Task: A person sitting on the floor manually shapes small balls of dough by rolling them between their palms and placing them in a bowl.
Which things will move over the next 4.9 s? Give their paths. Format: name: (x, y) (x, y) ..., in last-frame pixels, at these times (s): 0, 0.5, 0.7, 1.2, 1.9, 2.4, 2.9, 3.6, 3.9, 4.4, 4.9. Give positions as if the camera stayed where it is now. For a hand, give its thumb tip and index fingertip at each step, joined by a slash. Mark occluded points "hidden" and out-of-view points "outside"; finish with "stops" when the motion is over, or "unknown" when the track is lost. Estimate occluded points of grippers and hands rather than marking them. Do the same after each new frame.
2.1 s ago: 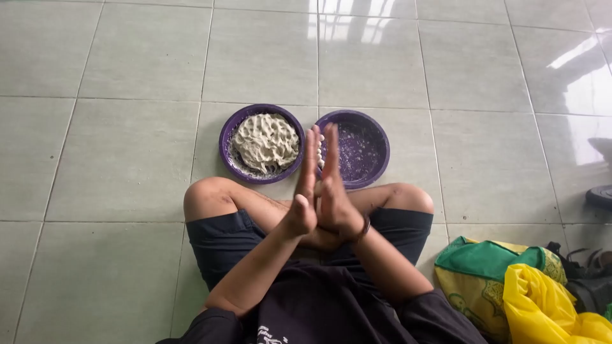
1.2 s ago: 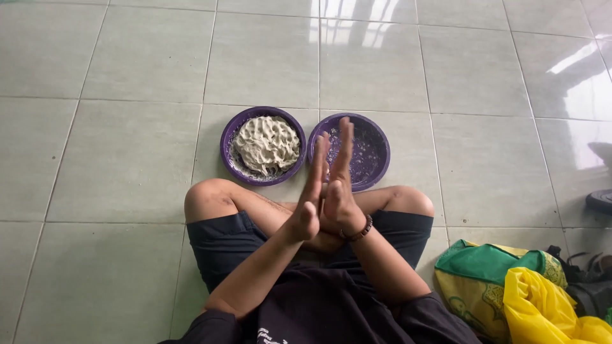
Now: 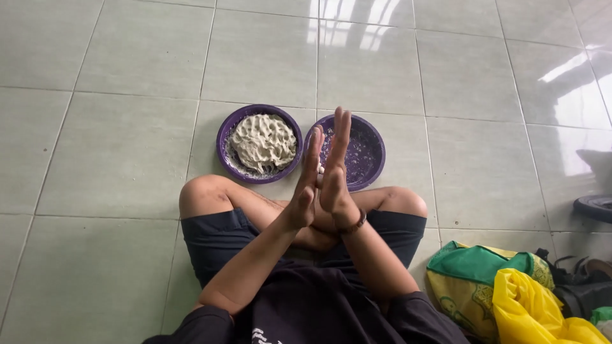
left hand: (306, 192)/(316, 132) (308, 182)/(310, 120) (306, 183)/(314, 118) (311, 182)/(320, 125) (306, 191)/(322, 130) (301, 187)/(314, 127) (296, 184)/(305, 116) (304, 184)/(310, 127) (298, 176)/(308, 124) (301, 189)/(308, 121) (309, 191)/(319, 126)

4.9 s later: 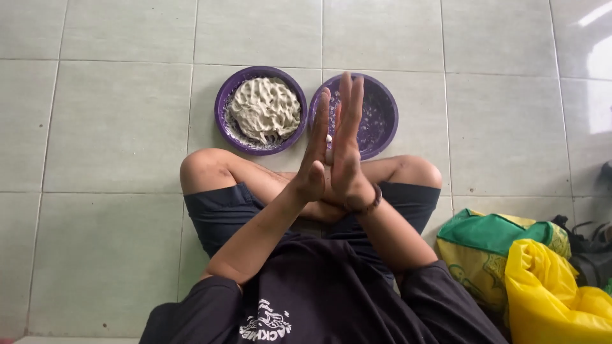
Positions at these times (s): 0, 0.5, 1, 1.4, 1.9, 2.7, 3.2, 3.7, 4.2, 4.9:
small white dough ball: (329, 158) (330, 157) (332, 157) (319, 151) (329, 159) hidden hidden (339, 165) hidden hidden
left hand: (318, 169)/(328, 98) (315, 163)/(320, 90) (319, 173)/(332, 100) (303, 161)/(316, 81) (321, 169)/(325, 98) (312, 167)/(319, 89) (319, 180)/(331, 96) (337, 168)/(333, 103) (307, 171)/(317, 94) (318, 168)/(323, 104)

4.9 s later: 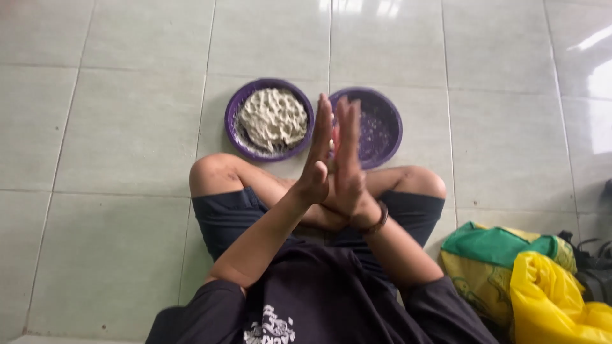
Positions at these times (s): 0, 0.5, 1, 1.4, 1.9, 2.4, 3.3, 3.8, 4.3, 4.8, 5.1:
small white dough ball: hidden (328, 161) (339, 160) (339, 164) (338, 169) (341, 141) (345, 114) (333, 105) (329, 111) stops
left hand: (322, 166)/(328, 104) (311, 168)/(326, 92) (333, 173)/(341, 105) (323, 174)/(341, 100) (328, 173)/(344, 108) (292, 144)/(324, 102) (277, 120)/(267, 111) (259, 137)/(258, 137) (266, 136)/(265, 138) (264, 141)/(267, 141) (263, 144)/(265, 143)

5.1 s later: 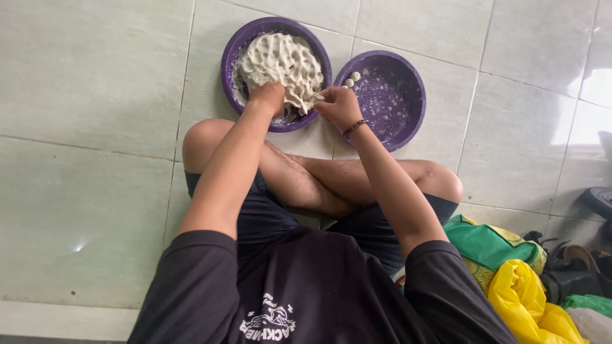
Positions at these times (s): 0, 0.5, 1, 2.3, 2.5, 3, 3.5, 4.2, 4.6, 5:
small white dough ball: (318, 97) (319, 104) (320, 111) hidden hidden hidden hidden (390, 196) (398, 193) (406, 190)
left hand: (276, 104)/(278, 102) (315, 84)/(327, 96) (313, 96)/(324, 100) (344, 148)/(382, 97) (363, 159)/(397, 108) (373, 185)/(396, 98) (392, 203)/(422, 122) (387, 228)/(404, 120) (384, 214)/(398, 118) (392, 214)/(414, 120)
right hand: (318, 107)/(318, 100) (312, 126)/(310, 118) (309, 129)/(315, 127) (400, 162)/(399, 100) (405, 169)/(408, 105) (403, 204)/(422, 131) (416, 172)/(446, 101) (365, 207)/(413, 143) unknown

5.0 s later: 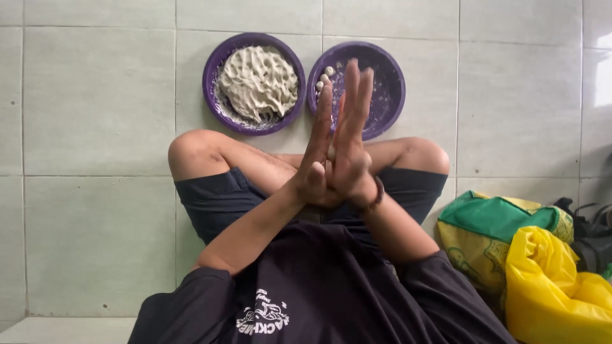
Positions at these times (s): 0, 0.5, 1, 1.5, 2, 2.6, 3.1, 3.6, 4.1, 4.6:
small white dough ball: (331, 152) (320, 163) (332, 148) hidden hidden (332, 155) (326, 149) (319, 144) (326, 144) (311, 132)
left hand: (316, 173)/(327, 90) (304, 168)/(315, 86) (315, 156)/(320, 84) (318, 162)/(318, 86) (308, 162)/(322, 84) (314, 168)/(325, 92) (315, 164)/(323, 83) (301, 149)/(316, 77) (308, 144)/(317, 82) (278, 104)/(316, 83)

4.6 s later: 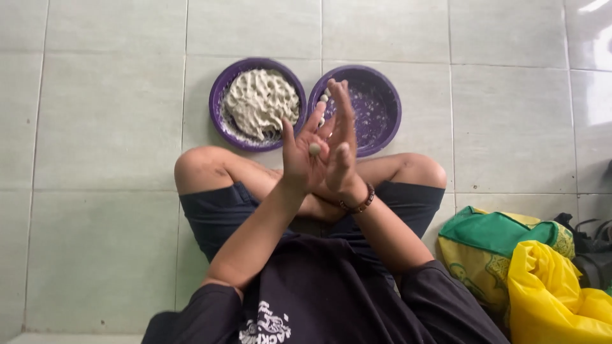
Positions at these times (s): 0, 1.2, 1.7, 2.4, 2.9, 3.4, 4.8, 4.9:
small white dough ball: (314, 148) (326, 87) stops
small white dough piece: hidden hidden hidden (287, 101) (277, 126) (284, 135) hidden hidden
left hand: (281, 122)/(318, 102) (252, 127)/(252, 128) (262, 130)/(268, 126) (272, 142)/(274, 132) (258, 94)/(289, 100) (262, 106)/(294, 107) (282, 129)/(303, 100) (277, 130)/(298, 97)
right hand: (339, 143)/(335, 83) (322, 102)/(317, 97) (277, 130)/(279, 131) (288, 107)/(289, 103) (275, 132)/(276, 124) (293, 131)/(295, 125) (305, 135)/(318, 78) (301, 144)/(309, 89)

